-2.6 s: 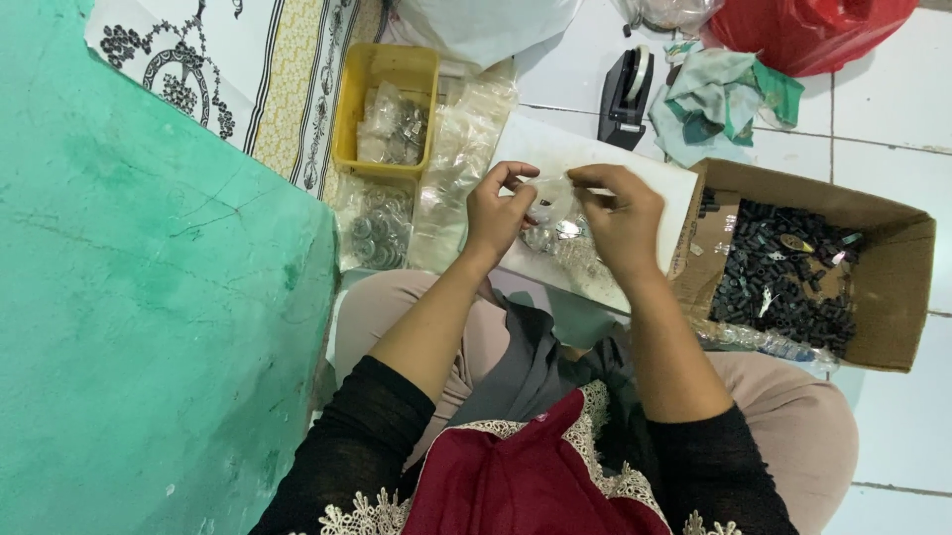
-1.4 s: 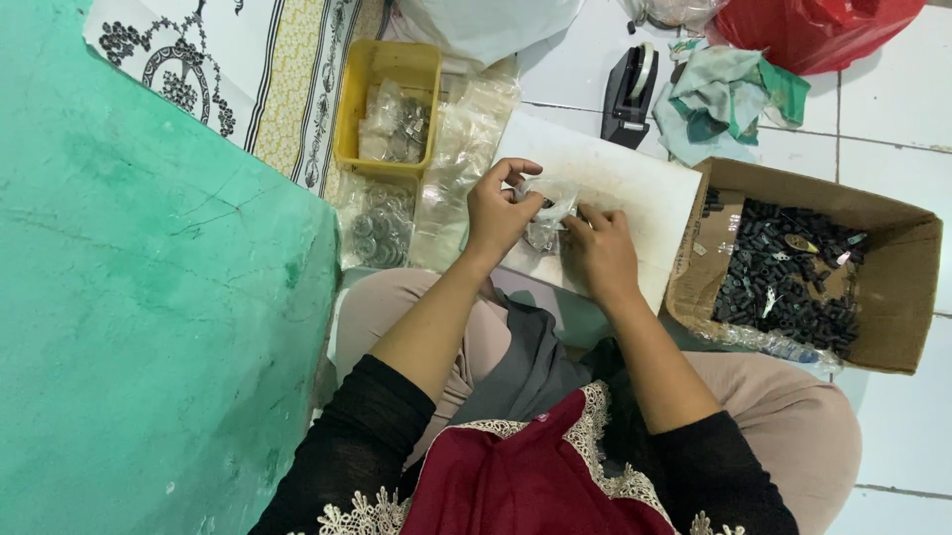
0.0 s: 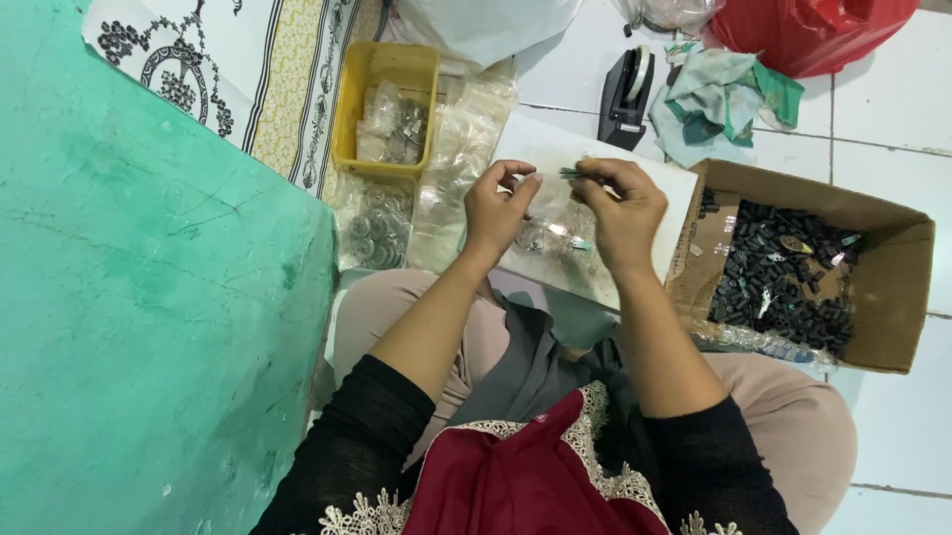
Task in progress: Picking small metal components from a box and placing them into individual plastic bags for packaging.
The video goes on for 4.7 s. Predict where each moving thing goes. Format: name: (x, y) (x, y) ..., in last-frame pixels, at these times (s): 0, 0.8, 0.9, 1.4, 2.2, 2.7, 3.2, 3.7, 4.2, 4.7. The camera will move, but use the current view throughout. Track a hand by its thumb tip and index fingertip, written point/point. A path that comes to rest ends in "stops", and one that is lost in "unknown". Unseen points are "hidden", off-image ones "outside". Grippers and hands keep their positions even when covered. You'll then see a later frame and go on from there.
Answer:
clear plastic bag of metal parts: (544, 213) (538, 218) (538, 218) (532, 215) (532, 215) (533, 216) (528, 218) (537, 228) (599, 264) (588, 251)
bunch of small shiny metal pieces: (579, 242) (579, 242) (579, 242) (577, 235) (559, 221) (563, 222) hidden hidden hidden hidden
left hand: (535, 177)/(530, 170) (520, 184)/(527, 168) (522, 182)/(528, 167) (516, 185)/(523, 167) (515, 186)/(522, 169) (518, 184)/(523, 167) (519, 175)/(521, 167) (532, 179)/(535, 171) (593, 210)/(589, 218) (571, 296)/(588, 211)
right hand: (570, 181)/(580, 165) (547, 187)/(537, 170) (551, 184)/(542, 167) (576, 253)/(572, 230) (557, 237)/(555, 199) (558, 231)/(557, 192) (536, 190)/(545, 158) (564, 229)/(552, 180) (619, 258)/(616, 195) (649, 264)/(631, 221)

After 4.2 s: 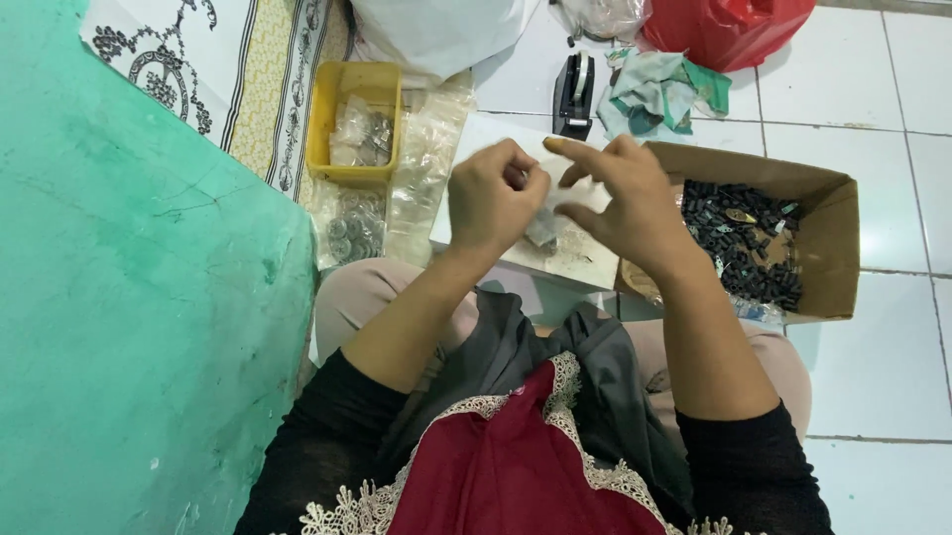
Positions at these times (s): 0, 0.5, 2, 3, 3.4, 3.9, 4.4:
left hand: (534, 167)/(531, 173) (534, 265)/(541, 186) (569, 198)/(555, 180) (547, 169)/(537, 154) (529, 173)/(543, 163) (536, 177)/(543, 164) (532, 200)/(531, 179)
right hand: (563, 210)/(549, 147) (592, 216)/(568, 175) (577, 179)/(592, 161) (558, 166)/(566, 151) (567, 180)/(567, 167) (549, 187)/(573, 159) (554, 204)/(565, 169)

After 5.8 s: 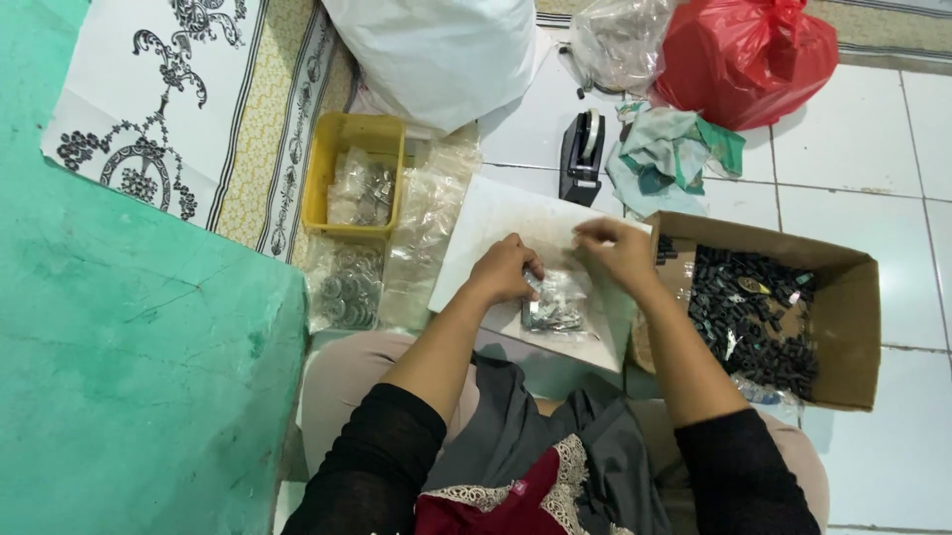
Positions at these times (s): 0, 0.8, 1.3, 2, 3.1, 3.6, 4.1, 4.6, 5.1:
strip of clear tape: hidden hidden hidden (586, 198) (579, 226) (551, 301) (549, 300) hidden hidden
right hand: (579, 243)/(575, 228) (590, 176)/(608, 156) (590, 182)/(615, 165) (589, 199)/(617, 179) (577, 225)/(609, 187) (551, 304)/(575, 259) (554, 307)/(561, 256) (545, 291)/(566, 251) (559, 307)/(594, 263)

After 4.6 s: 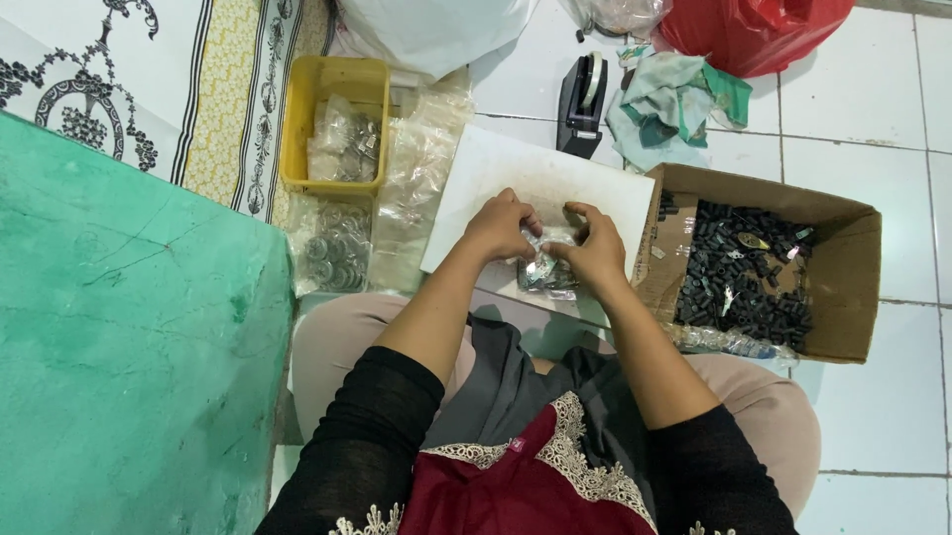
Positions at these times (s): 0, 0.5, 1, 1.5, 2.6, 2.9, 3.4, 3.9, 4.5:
clear plastic bag of metal parts: (547, 263) (553, 259) (563, 240) (547, 255) (373, 117) (344, 115) (348, 132) (348, 117) (342, 137)
left hand: (530, 258)/(536, 238) (547, 257)/(548, 226) (536, 222)/(552, 219) (547, 241)/(527, 226) (355, 120)/(330, 96) (317, 116)/(297, 105) (360, 166)/(348, 148) (348, 130)/(347, 120) (571, 217)/(587, 203)
right hand: (544, 250)/(567, 208) (559, 266)/(596, 219) (591, 254)/(591, 207) (566, 252)/(584, 229) (394, 127)/(403, 122) (362, 110)/(373, 85) (373, 157)/(348, 143) (358, 126)/(345, 103) (668, 241)/(666, 212)

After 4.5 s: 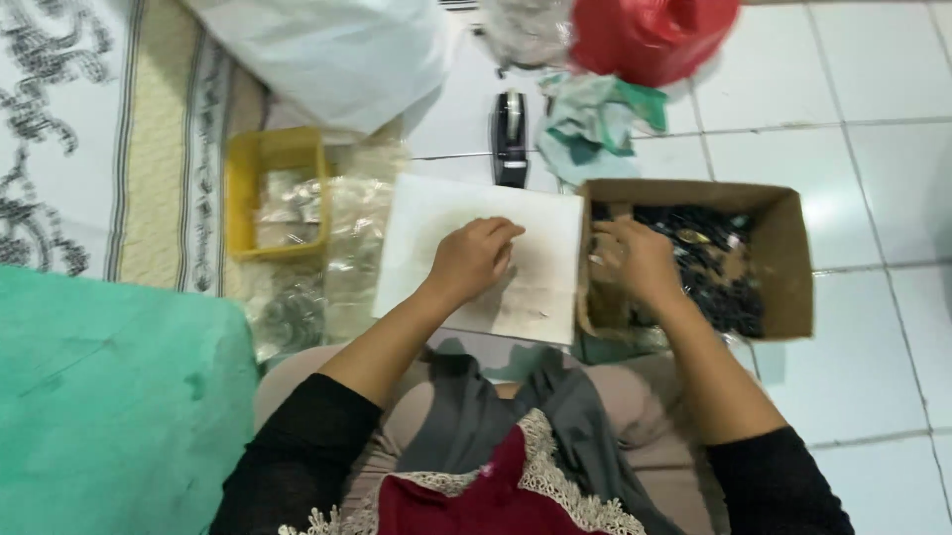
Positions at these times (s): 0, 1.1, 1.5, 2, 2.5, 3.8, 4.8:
small black component: hidden hidden hidden (661, 267) hidden (553, 313) (542, 312)
left hand: (506, 249)/(518, 233) (657, 289)/(664, 276) (650, 278)/(660, 268) (657, 272)/(661, 260) (635, 275)/(636, 263) (552, 320)/(545, 303) (537, 316)/(536, 300)
right hand: (607, 253)/(600, 227) (704, 288)/(700, 280) (675, 275)/(672, 267) (662, 267)/(662, 266) (645, 295)/(645, 285) (564, 309)/(564, 306) (546, 319)/(547, 306)

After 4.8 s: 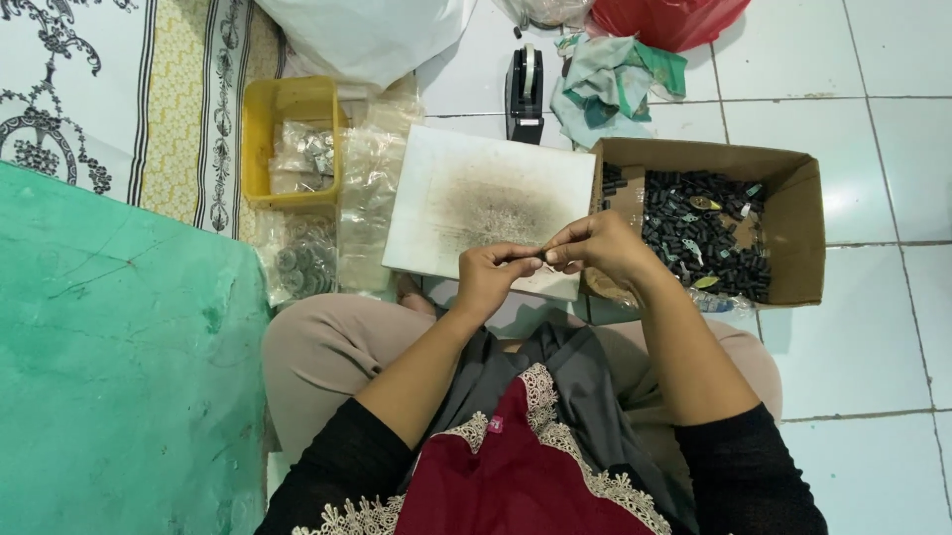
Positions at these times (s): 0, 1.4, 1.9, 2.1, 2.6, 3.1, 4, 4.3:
small black component: (541, 256) (474, 223) stops
left hand: (536, 262)/(536, 245) (455, 216)/(456, 193) (511, 219)/(521, 198) (583, 247)/(594, 234) (644, 269)/(643, 271) (648, 260)/(641, 258) (641, 258)/(644, 249) (634, 261)/(629, 244)
right hand: (545, 262)/(547, 251) (473, 230)/(476, 219) (574, 231)/(572, 218) (659, 233)/(659, 222) (661, 255)/(658, 243) (666, 257)/(662, 252) (655, 252)/(654, 251) (650, 236)/(652, 232)

